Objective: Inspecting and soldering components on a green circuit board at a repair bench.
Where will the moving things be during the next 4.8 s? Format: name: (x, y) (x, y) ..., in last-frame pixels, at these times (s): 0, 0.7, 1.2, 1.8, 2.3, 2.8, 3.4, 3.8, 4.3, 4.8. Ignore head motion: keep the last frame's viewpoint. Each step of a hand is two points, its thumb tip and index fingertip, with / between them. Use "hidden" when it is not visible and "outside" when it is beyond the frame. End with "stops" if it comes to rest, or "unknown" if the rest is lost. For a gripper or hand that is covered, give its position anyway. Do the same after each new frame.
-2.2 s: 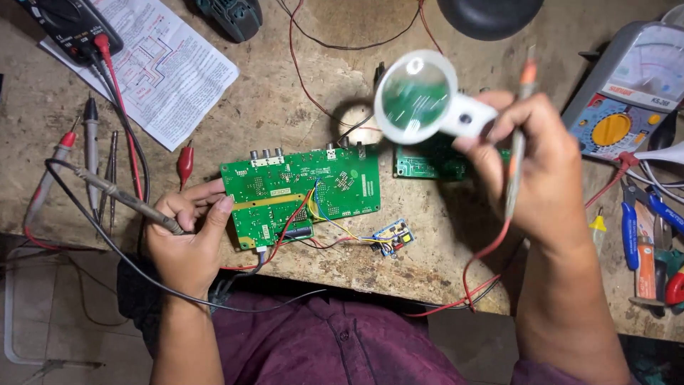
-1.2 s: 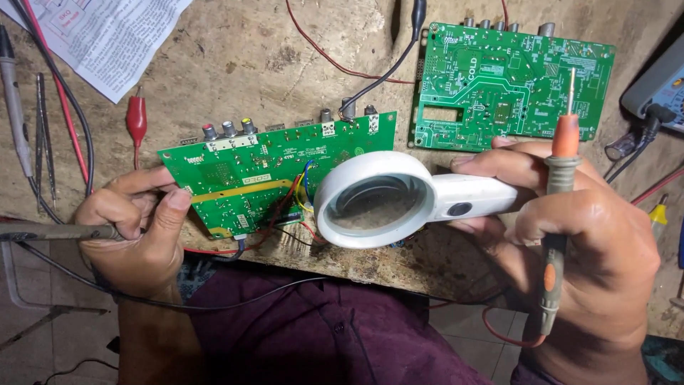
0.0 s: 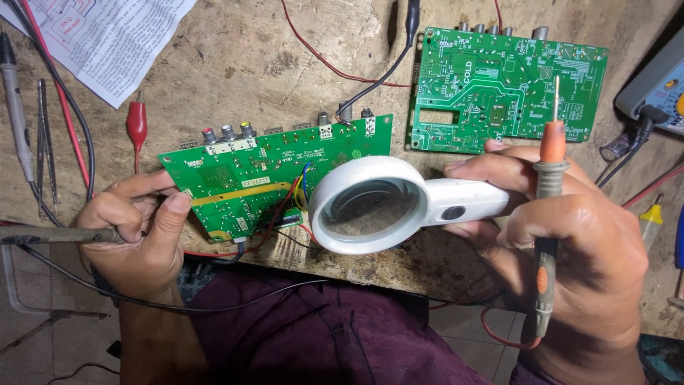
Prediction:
right hand: (454, 228)/(517, 247) (455, 234)/(507, 250) (459, 235)/(505, 250) (445, 235)/(503, 246) (448, 233)/(507, 246) (451, 231)/(509, 242) (451, 233)/(501, 243) (448, 233)/(505, 240) stops

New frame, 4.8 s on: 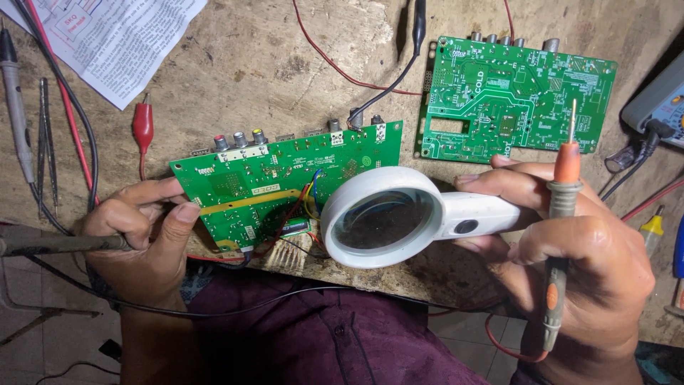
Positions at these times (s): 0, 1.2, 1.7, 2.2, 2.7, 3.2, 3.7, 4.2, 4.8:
white magnifying glass: (414, 216) (411, 217) (386, 226) (386, 233) (396, 231) (449, 232) (448, 245) stops
orange-tipped test probe with red lead: (561, 232) (556, 234) (526, 245) (531, 248) (545, 249) (608, 254) stops
right hand: (464, 244)/(523, 257) (461, 250)/(518, 261) (443, 254)/(493, 265) (443, 261)/(498, 270) (456, 264)/(510, 269) (495, 258)/(556, 281) (487, 263)/(525, 288) (488, 260)/(506, 265) (486, 261)/(506, 261)

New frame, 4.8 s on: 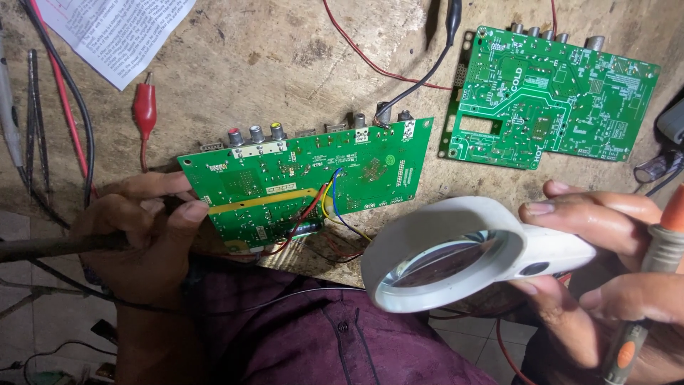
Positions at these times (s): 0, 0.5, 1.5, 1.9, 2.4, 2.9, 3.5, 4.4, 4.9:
green circuit board with yellow stripe: (303, 182) (304, 182) (303, 181) (329, 274) (331, 371) outside (327, 375) (326, 251) (326, 200)
white magnifying glass: (477, 255) (476, 256) (598, 181) (587, 252) (568, 254) (563, 245) (565, 244) (611, 284) (611, 284)
orange-tipped test probe with red lead: (654, 280) (655, 282) outside (627, 305) (587, 299) (581, 290) (586, 292) (646, 275) (646, 275)
dark gray test probe with black lead: (64, 246) (66, 246) (20, 247) outside outside outside outside (500, 363) (653, 296)
left hand: (200, 201)/(138, 245) (200, 201)/(137, 246) (201, 197)/(145, 237) (219, 285)/(154, 340) outside outside outside unknown
right hand: (517, 274)/(539, 275) (517, 275)/(534, 274) (618, 231)/outside (587, 290)/(623, 315) (565, 285)/(584, 302) (555, 275)/(575, 288) (557, 277)/(578, 288) outside outside

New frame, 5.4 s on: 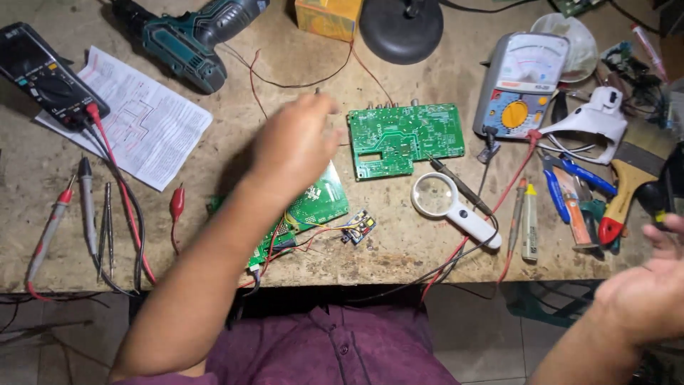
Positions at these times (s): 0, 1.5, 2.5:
left hand: (343, 134)/(335, 118) (302, 156)/(294, 142) (297, 156)/(292, 141)
right hand: (682, 232)/(668, 213) (400, 156)/(394, 153) (400, 156)/(395, 153)

